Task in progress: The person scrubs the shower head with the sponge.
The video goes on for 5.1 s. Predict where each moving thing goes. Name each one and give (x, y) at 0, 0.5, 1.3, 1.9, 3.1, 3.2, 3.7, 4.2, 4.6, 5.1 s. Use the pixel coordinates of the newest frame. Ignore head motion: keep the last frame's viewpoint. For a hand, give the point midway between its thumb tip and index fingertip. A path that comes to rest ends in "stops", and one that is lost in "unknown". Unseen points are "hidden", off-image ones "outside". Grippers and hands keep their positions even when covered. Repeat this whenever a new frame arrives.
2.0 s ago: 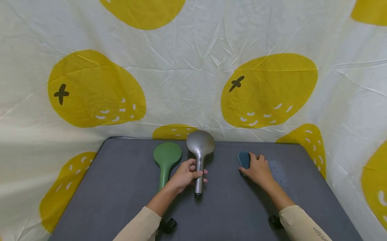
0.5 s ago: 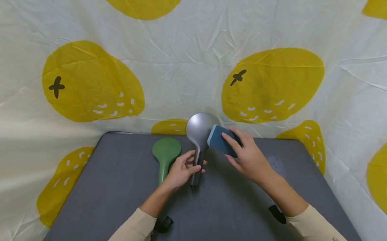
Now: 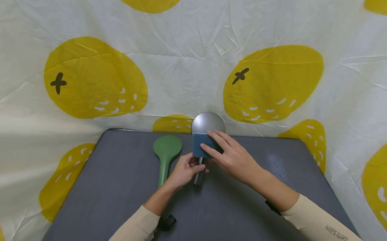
silver shower head: (208, 126) (203, 149) (206, 142) (204, 124) (202, 139) (199, 138) (194, 132) (201, 138) (199, 138) (192, 133)
blue sponge: (205, 145) (202, 134) (208, 119) (200, 145) (217, 127) (214, 133) (208, 143) (217, 119) (217, 124) (206, 142)
left hand: (210, 160) (210, 157) (209, 160) (208, 160) (209, 159) (208, 159) (206, 157) (208, 158) (207, 157) (203, 154)
right hand: (211, 154) (207, 140) (212, 125) (206, 153) (221, 132) (218, 139) (213, 150) (222, 123) (221, 129) (212, 148)

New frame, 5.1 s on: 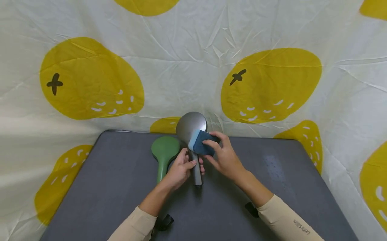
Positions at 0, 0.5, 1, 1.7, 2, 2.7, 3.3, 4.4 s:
silver shower head: (189, 134) (192, 142) (201, 148) (204, 153) (202, 152) (202, 129) (203, 149) (190, 143)
blue sponge: (203, 143) (207, 132) (213, 122) (213, 121) (205, 130) (200, 144) (212, 120) (204, 147)
left hand: (200, 155) (199, 158) (208, 164) (208, 167) (208, 166) (206, 162) (207, 163) (203, 164)
right hand: (208, 149) (213, 139) (218, 128) (217, 126) (209, 137) (206, 151) (215, 128) (209, 154)

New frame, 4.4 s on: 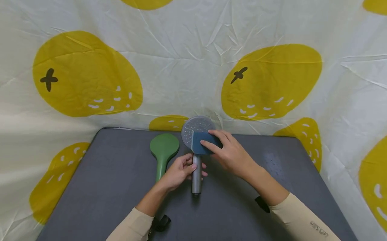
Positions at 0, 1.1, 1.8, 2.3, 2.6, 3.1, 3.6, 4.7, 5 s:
silver shower head: (190, 139) (193, 134) (194, 138) (191, 135) (191, 137) (198, 142) (194, 138) (197, 140) (199, 146)
blue sponge: (205, 143) (207, 142) (218, 128) (205, 142) (207, 140) (218, 115) (217, 128) (219, 123) (212, 129)
left hand: (204, 160) (204, 154) (203, 156) (202, 154) (203, 158) (206, 161) (201, 156) (192, 153) (192, 155)
right hand: (210, 150) (212, 150) (222, 135) (213, 148) (214, 147) (224, 123) (224, 132) (226, 128) (217, 136)

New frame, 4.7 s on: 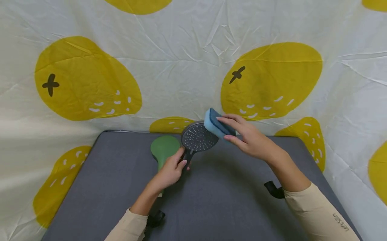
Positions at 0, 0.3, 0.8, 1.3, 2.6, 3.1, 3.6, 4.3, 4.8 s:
silver shower head: (197, 142) (199, 147) (201, 144) (203, 141) (213, 134) (194, 151) (204, 129) (191, 142) (194, 144)
blue sponge: (218, 125) (211, 131) (218, 127) (232, 130) (201, 148) (205, 137) (199, 146) (221, 142) (223, 146)
right hand: (225, 129) (217, 138) (223, 133) (237, 131) (208, 153) (210, 143) (204, 152) (224, 150) (226, 154)

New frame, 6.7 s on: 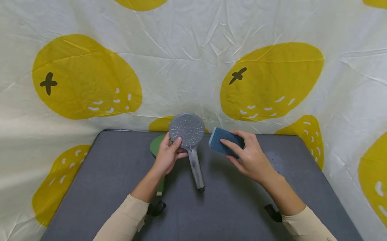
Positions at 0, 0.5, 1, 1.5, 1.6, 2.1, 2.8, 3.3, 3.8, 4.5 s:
silver shower head: (189, 139) (193, 136) (194, 132) (192, 130) (192, 129) (196, 128) (189, 127) (196, 130) (187, 125) (189, 123)
blue sponge: (225, 142) (214, 137) (211, 142) (206, 165) (204, 176) (203, 151) (206, 175) (206, 151) (211, 164) (207, 143)
left hand: (183, 133) (188, 129) (191, 126) (189, 122) (189, 122) (193, 121) (186, 120) (192, 123) (181, 118) (182, 119)
right hand: (227, 149) (217, 145) (215, 151) (210, 174) (210, 181) (207, 159) (212, 181) (211, 159) (218, 170) (214, 145)

